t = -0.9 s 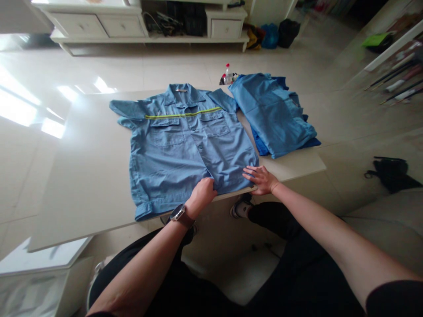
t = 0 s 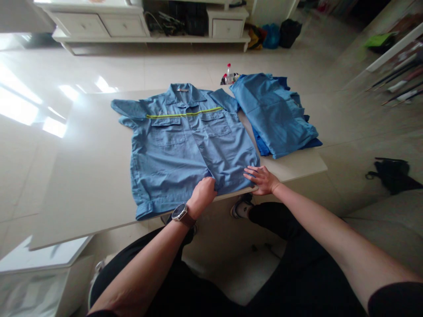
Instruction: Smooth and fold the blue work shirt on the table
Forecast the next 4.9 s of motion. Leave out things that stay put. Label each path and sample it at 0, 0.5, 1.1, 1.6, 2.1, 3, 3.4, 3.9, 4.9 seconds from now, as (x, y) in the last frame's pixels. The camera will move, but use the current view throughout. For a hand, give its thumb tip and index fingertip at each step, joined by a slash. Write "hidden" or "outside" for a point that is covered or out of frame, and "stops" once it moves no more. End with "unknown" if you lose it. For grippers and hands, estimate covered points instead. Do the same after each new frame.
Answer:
left hand: (213, 191)/(213, 188) (214, 191)/(213, 189) (214, 191)/(212, 189) (214, 192)/(212, 189) (214, 192)/(211, 193) (208, 186)/(208, 176) (208, 187)/(208, 176) (209, 187)/(208, 176) (206, 180)/(205, 179)

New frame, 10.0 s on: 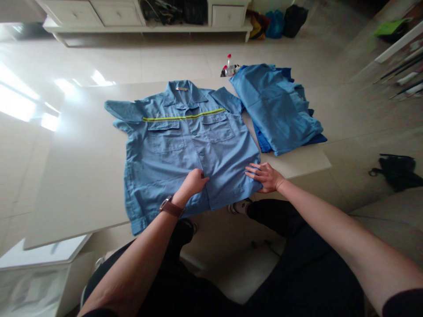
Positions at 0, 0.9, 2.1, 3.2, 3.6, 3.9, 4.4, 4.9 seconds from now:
blue work shirt with yellow stripe: (188, 151) (189, 152) (190, 152) (191, 153) (190, 153) (190, 155) stops
left hand: (207, 179)/(205, 182) (206, 179)/(205, 180) (210, 179)/(208, 178) (210, 179)/(207, 181) (210, 177)/(208, 180) (211, 178)/(210, 177) (213, 193)/(212, 191) (211, 199)/(211, 196)
right hand: (253, 189)/(244, 173) (254, 189)/(244, 173) (254, 189)/(244, 174) (254, 189)/(245, 174) (254, 189)/(245, 174) (256, 194)/(246, 176) (267, 165)/(264, 161) (270, 162)/(271, 156)

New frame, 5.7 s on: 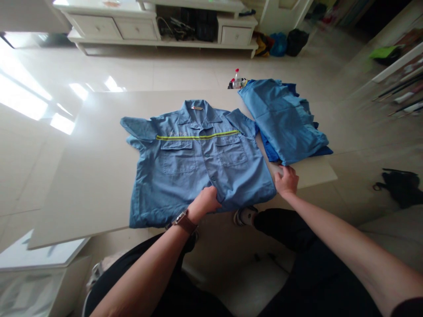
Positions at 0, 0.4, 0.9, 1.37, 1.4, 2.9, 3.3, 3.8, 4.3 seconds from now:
left hand: (218, 207)/(216, 204) (217, 204)/(217, 204) (218, 205)/(218, 204) (218, 206)/(219, 203) (218, 206)/(219, 203) (219, 202)/(221, 195) (218, 202)/(216, 204) stops

